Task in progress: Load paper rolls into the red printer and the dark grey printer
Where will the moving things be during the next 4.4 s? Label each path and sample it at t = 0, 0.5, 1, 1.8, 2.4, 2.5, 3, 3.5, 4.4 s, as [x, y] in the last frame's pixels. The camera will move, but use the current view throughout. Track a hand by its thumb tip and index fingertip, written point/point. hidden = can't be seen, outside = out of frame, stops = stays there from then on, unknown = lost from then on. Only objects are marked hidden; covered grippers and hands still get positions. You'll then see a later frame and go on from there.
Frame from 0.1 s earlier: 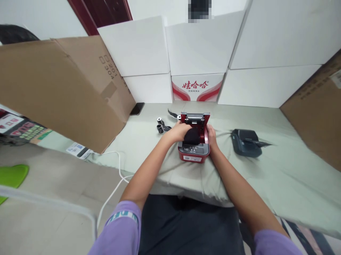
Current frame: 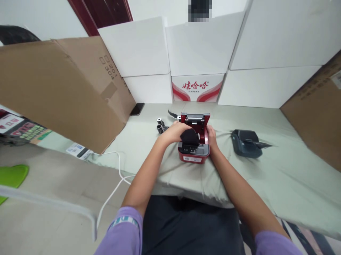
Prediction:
thin black paper roll with dark core: [160, 129] [160, 129] [158, 128] [191, 136] [191, 141] [192, 141] hidden hidden hidden
right hand: [208, 123]/[205, 129] [207, 123]/[205, 130] [207, 123]/[205, 129] [208, 123]/[204, 128] [210, 122]/[204, 118] [212, 121]/[204, 120] [204, 135]/[201, 122] [204, 136]/[201, 124] [203, 136]/[198, 127]

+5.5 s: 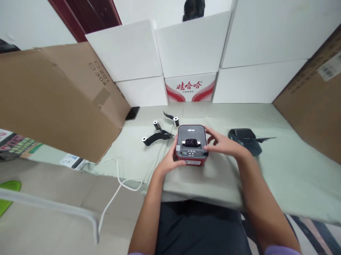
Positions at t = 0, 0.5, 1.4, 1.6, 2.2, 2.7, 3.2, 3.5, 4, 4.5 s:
red printer: [191, 145] [213, 112] [229, 111] stops
dark grey printer: [245, 140] [245, 140] [245, 140] [244, 142] [189, 151] stops
left hand: [186, 159]/[179, 134] [216, 130]/[199, 105] [241, 148]/[228, 124] [242, 161]/[232, 129] [187, 167]/[184, 137] [188, 167]/[185, 144] [190, 167]/[185, 144] [189, 166]/[186, 145] [190, 168]/[186, 145] [190, 170]/[186, 145]
right hand: [203, 146]/[200, 127] [217, 109]/[215, 99] [258, 124]/[250, 123] [257, 132]/[250, 129] [200, 141]/[197, 137] [200, 133]/[198, 130] [199, 135]/[197, 130] [198, 135]/[192, 134] [199, 149]/[190, 133] [201, 150]/[192, 137]

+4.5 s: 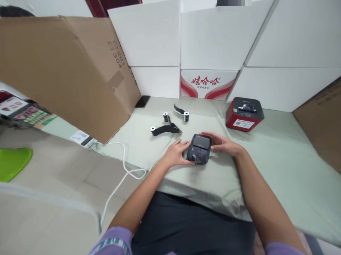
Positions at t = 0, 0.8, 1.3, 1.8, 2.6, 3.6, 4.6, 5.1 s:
paper roll with black tail: [186, 116] [186, 116] [186, 116] [186, 116] hidden hidden [190, 106] [202, 131]
black paper roll with white end: hidden hidden [201, 143] [201, 143] [194, 110] [175, 108] [175, 115] [175, 115]
right hand: [211, 149]/[202, 134] [208, 144]/[201, 135] [207, 132]/[210, 133] [204, 141]/[205, 140] [193, 114]/[192, 105] [175, 109]/[174, 106] [187, 110]/[190, 103] [204, 127]/[202, 123]

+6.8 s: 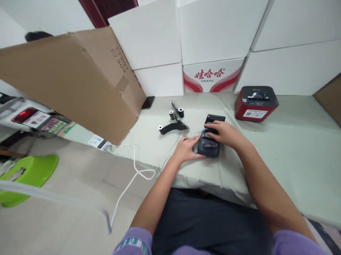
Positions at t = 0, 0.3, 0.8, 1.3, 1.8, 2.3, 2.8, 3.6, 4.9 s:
red printer: [256, 104] [256, 104] [256, 104] [256, 104] [256, 104] [256, 104] [256, 104] [243, 100] [212, 124]
dark grey printer: [209, 143] [210, 142] [210, 143] [210, 142] [209, 141] [257, 137] [272, 135] stops
left hand: [206, 159]/[203, 135] [206, 159]/[203, 135] [207, 154]/[208, 136] [207, 154]/[205, 130] [192, 135]/[184, 120] [194, 136]/[189, 123] [193, 134]/[191, 128] [228, 99]/[230, 93] [199, 124]/[198, 122]
right hand: [208, 132]/[204, 128] [222, 117]/[219, 115] [209, 135]/[206, 130] [210, 136]/[208, 133] [202, 148]/[222, 133] [243, 143]/[282, 127] [286, 125]/[324, 113] [251, 95]/[248, 97] [226, 106]/[224, 109]

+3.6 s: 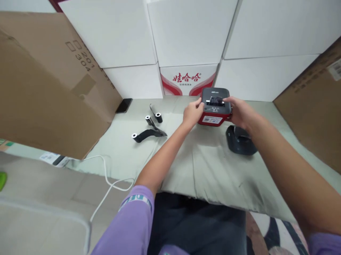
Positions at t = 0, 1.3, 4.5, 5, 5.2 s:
red printer: [215, 107] [188, 131] stops
black paper roll with white end: [148, 120] [148, 120] [148, 118] [179, 122] [186, 125]
left hand: [201, 106]/[203, 100] [174, 132]/[173, 129] [149, 120]/[150, 116] [179, 123]/[181, 117] [187, 125]/[190, 122]
right hand: [220, 103]/[219, 104] [201, 112]/[199, 114] stops

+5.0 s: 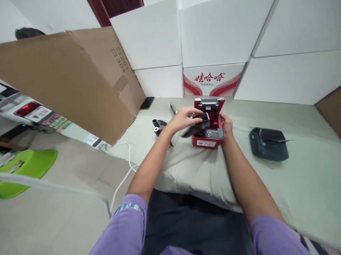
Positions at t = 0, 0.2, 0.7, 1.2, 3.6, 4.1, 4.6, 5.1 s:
red printer: [208, 130] [208, 129] [208, 129] [210, 130] [254, 108] stops
dark grey printer: [269, 145] [269, 145] [269, 145] [269, 145] [251, 137] [204, 135] stops
black paper roll with white end: [200, 119] [207, 123] [206, 128] hidden hidden hidden hidden hidden
left hand: [201, 120]/[203, 114] [208, 123]/[212, 120] [210, 136]/[212, 127] [204, 141]/[206, 134] [250, 155]/[243, 122] [204, 149]/[194, 122] [204, 148]/[196, 128] [202, 148]/[196, 135]
right hand: [220, 112]/[220, 116] [221, 112]/[221, 115] [223, 112]/[220, 110] [221, 116]/[221, 114] [266, 125]/[260, 122] [215, 126]/[214, 122] [215, 127]/[217, 118] [214, 126]/[216, 117]

